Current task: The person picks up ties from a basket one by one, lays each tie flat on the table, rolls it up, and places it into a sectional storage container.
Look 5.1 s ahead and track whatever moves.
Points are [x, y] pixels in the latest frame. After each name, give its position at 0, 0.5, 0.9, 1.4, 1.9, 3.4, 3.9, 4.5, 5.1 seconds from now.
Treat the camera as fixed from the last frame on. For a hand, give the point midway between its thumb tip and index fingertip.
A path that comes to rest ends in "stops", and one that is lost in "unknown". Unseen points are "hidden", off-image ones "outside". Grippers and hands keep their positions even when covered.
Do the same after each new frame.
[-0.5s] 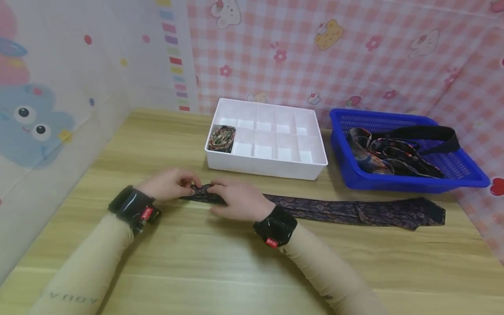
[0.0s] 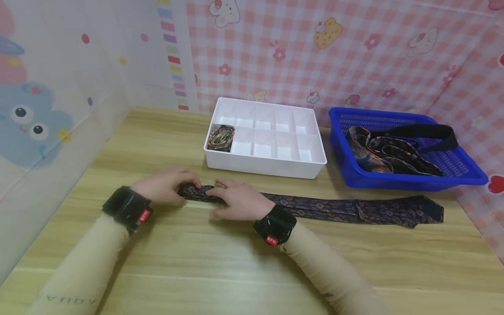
dark purple paisley tie: [315, 207] [316, 208] [316, 209] [329, 210] [334, 210] [353, 211] [348, 211] [335, 209] [341, 207]
left hand: [194, 194] [192, 192] [193, 184] [222, 183] [228, 198] [265, 195] [263, 203] [235, 196] [268, 206]
right hand: [209, 201] [209, 203] [209, 205] [225, 206] [240, 198] [276, 206] [273, 211] [258, 212] [279, 216]

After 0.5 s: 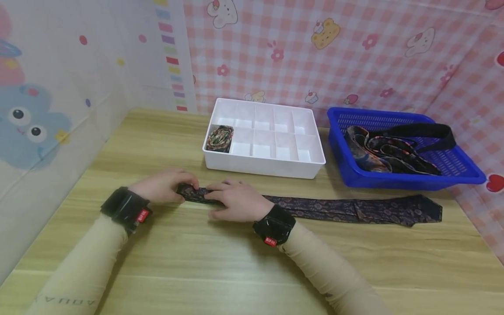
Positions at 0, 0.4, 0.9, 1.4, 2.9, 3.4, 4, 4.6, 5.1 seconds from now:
dark purple paisley tie: [315, 208] [315, 209] [328, 210] [333, 210] [352, 211] [346, 211] [334, 209] [340, 207] [347, 208]
left hand: [191, 193] [192, 185] [221, 183] [227, 198] [264, 195] [262, 203] [234, 197] [267, 207] [275, 221]
right hand: [208, 204] [208, 205] [224, 207] [239, 199] [275, 206] [272, 212] [257, 212] [278, 216] [285, 211]

